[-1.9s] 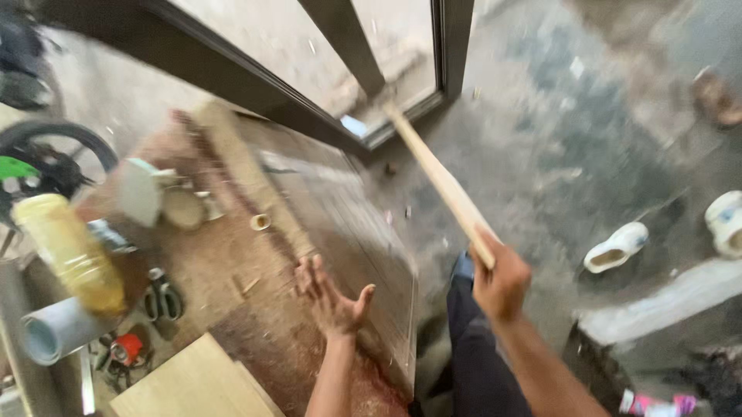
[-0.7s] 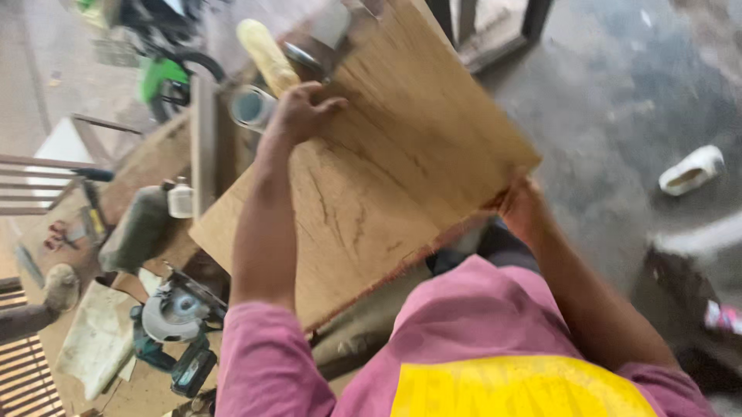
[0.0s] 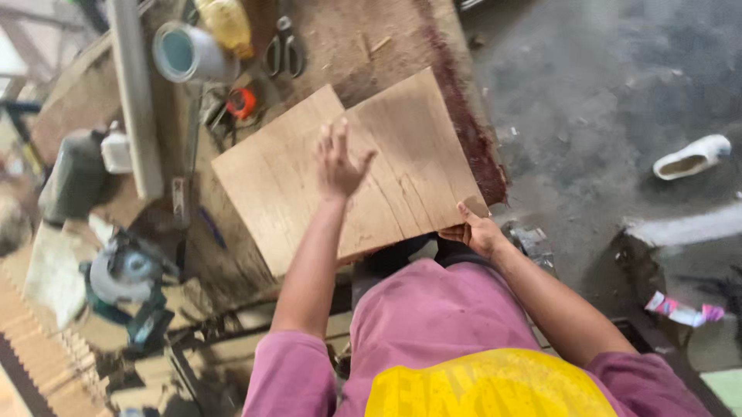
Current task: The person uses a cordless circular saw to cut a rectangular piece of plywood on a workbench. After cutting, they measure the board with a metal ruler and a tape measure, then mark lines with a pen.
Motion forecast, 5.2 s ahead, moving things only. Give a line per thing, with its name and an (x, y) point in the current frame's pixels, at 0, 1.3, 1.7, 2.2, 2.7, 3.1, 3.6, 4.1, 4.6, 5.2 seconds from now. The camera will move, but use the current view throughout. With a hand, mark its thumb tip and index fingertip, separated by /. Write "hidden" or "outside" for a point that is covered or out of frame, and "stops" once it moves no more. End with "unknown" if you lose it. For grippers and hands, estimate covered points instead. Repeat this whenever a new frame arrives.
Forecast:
long rectangular plywood board: (388, 168) (330, 154) (336, 170) stops
long metal ruler: (194, 127) (194, 127) (194, 127) (216, 101) (132, 121) (2, 121) (300, 184) (400, 186) (410, 173) (413, 180)
pink L-shaped corner square: (180, 199) (180, 199) (180, 199) (163, 211) (146, 224) (170, 238) stops
left hand: (379, 151)/(343, 116) (246, 211)/(227, 204) (213, 178)/(203, 174) (218, 163)/(201, 156) (155, 176)/(157, 164) outside (286, 165)/(295, 160) (319, 267)/(314, 247) (421, 178)/(398, 117) (423, 172)/(391, 114)
right hand: (459, 199)/(440, 207) (476, 158)/(492, 141) (446, 247)/(476, 232) (428, 277)/(458, 261) (414, 263)/(442, 250) (247, 246)/(270, 196) (322, 218)/(324, 201) (417, 255)/(424, 235) (429, 237)/(439, 214) (437, 235)/(435, 237)

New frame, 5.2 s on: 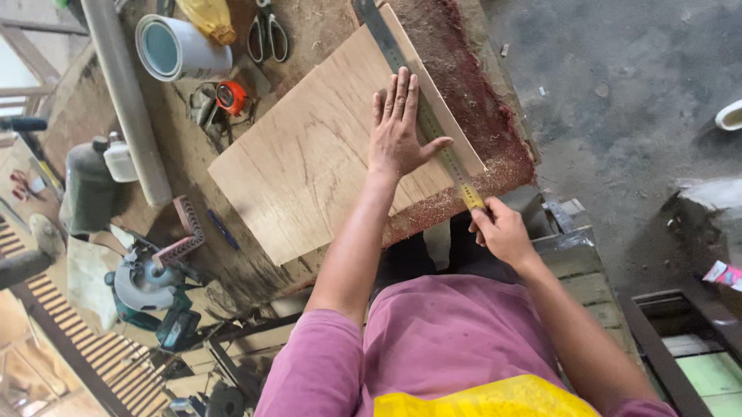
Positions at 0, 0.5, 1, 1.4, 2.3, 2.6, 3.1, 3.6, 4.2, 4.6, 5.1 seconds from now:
long metal ruler: (443, 151) (427, 128) (544, 130) (459, 184) (449, 168) (454, 170) (458, 174) stops
left hand: (453, 140)/(410, 73) (446, 151)/(400, 122) (357, 123)/(363, 106) (415, 108)/(433, 83) (414, 53)/outside (413, 49)/(387, 7) (417, 60)/(398, 21) (414, 64)/(394, 25) stops
right hand: (474, 212)/(472, 214) (493, 239)/(498, 249) (666, 113)/(549, 129) (547, 222)/(537, 189) (479, 211)/(475, 222) (478, 210)/(475, 216) (467, 204)/(465, 205) (461, 206)/(459, 206) (462, 204)/(463, 212) stops

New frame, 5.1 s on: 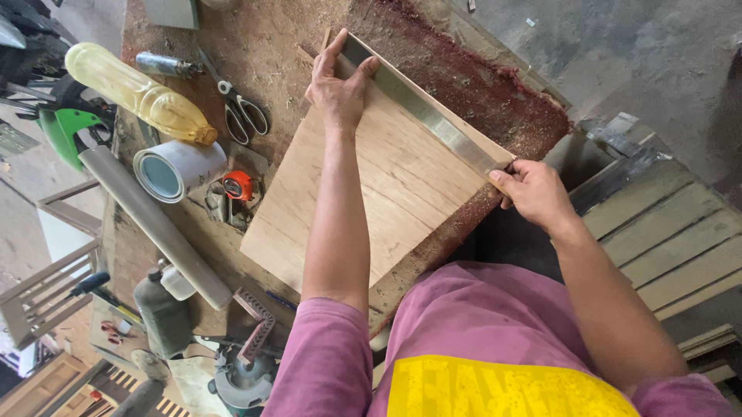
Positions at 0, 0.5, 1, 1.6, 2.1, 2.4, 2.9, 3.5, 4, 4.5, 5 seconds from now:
long metal ruler: (473, 154) (482, 159) (486, 161) (491, 165) (494, 166) (494, 166) (481, 169) (410, 191) (319, 295) (304, 352) (317, 349)
left hand: (379, 61)/(342, 29) (377, 64)/(341, 33) (376, 62)/(341, 31) (376, 60)/(339, 39) (377, 59)/(344, 38) (374, 62)/(341, 43) (372, 56)/(338, 39) (381, 42)/(342, 22) (406, 215)/(362, 192) (350, 263)/(311, 264) (326, 271)/(304, 277)
right hand: (492, 174)/(496, 182) (492, 176)/(496, 182) (492, 175)/(494, 175) (498, 175)/(500, 172) (498, 174)/(500, 173) (498, 171)/(499, 171) (500, 169)/(502, 168) (508, 149)/(508, 146) (502, 95)/(502, 100) (485, 83)/(489, 90) (496, 77)/(509, 41)

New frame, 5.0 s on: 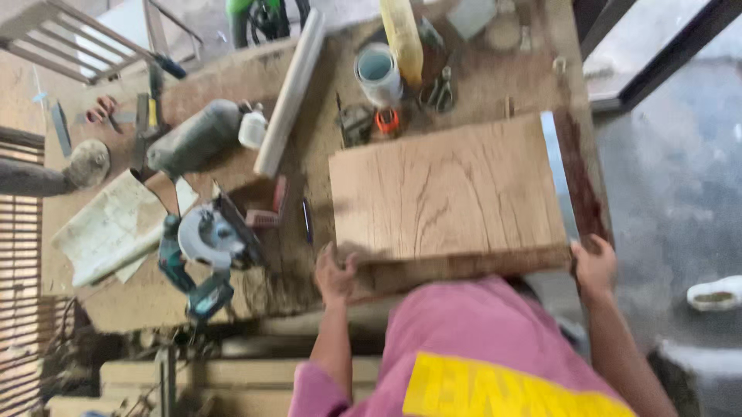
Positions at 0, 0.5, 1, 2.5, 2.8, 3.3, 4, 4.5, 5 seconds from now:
long metal ruler: (568, 220) (596, 190) (561, 183) (566, 159) stops
orange tape measure: (387, 119) (387, 119) (387, 119) (387, 119) (390, 112) (457, 241) (464, 251) (605, 210) (571, 166)
left hand: (352, 252)/(329, 242) (329, 230)/(327, 231) (445, 266)/(433, 251) (330, 192)/(329, 192) (415, 124)/(383, 115) (454, 249)/(452, 232) (435, 260)/(434, 267) (261, 242)/(260, 249) (335, 162)/(331, 164)
right hand: (572, 237)/(591, 227) (601, 215)/(613, 207) (560, 192)/(566, 176) (474, 216)/(480, 182) (544, 189)/(591, 183) (449, 237)/(448, 240) (463, 264)/(448, 249) (593, 231)/(575, 223) (569, 193)/(557, 184)

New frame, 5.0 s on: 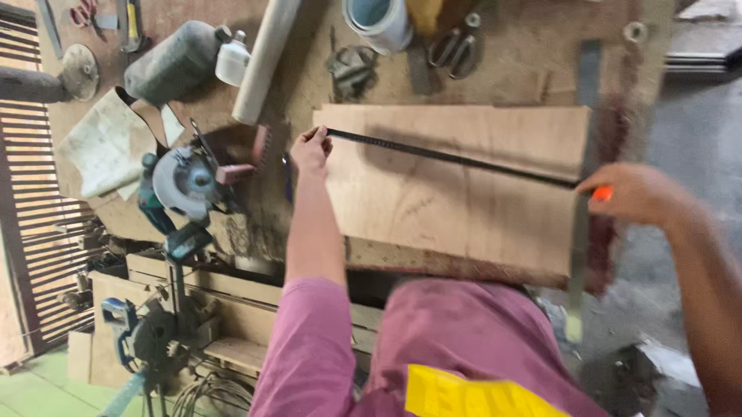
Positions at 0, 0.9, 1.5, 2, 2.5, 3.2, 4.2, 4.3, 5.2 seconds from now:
orange tape measure: (601, 192) (630, 157) (619, 164) (621, 166) (625, 157) (622, 140) (595, 131) (584, 154) (563, 229)
left hand: (325, 120)/(322, 121) (313, 132)/(313, 135) (304, 133)/(304, 138) (305, 130)/(305, 132) (307, 127)/(307, 130) (318, 114)/(312, 118) (325, 92)/(315, 89) (320, 113)/(311, 113) (315, 174)/(307, 175)
right hand: (595, 209)/(586, 192) (617, 172)/(615, 150) (610, 174)/(613, 141) (613, 176)/(608, 150) (611, 170)/(608, 147) (609, 156)/(605, 136) (575, 135)/(587, 134) (564, 159)/(575, 153) (544, 232)/(557, 224)

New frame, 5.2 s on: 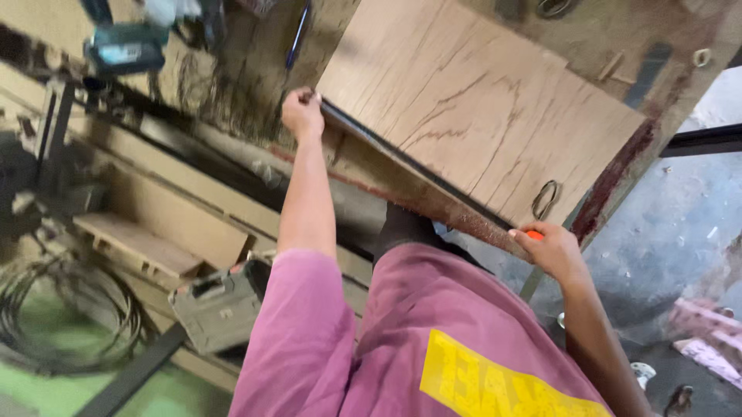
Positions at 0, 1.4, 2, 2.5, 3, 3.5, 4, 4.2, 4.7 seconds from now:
orange tape measure: (532, 236) (525, 261) (526, 261) (506, 266) (497, 261) (543, 268) (508, 228) (488, 209) (503, 235)
left hand: (319, 86)/(309, 82) (395, 178)/(374, 143) (435, 227)/(428, 186) (441, 239)/(454, 229) (455, 258)/(475, 243) (286, 134)/(295, 114) (278, 92)/(278, 84) (275, 74)/(265, 76) (299, 104)/(291, 99)
right hand: (514, 234)/(523, 231) (522, 256)/(533, 253) (512, 258)/(520, 257) (494, 266)/(501, 269) (479, 263)/(475, 250) (524, 266)/(523, 271) (486, 235)/(491, 236) (478, 219)/(488, 220) (493, 243)/(506, 251)

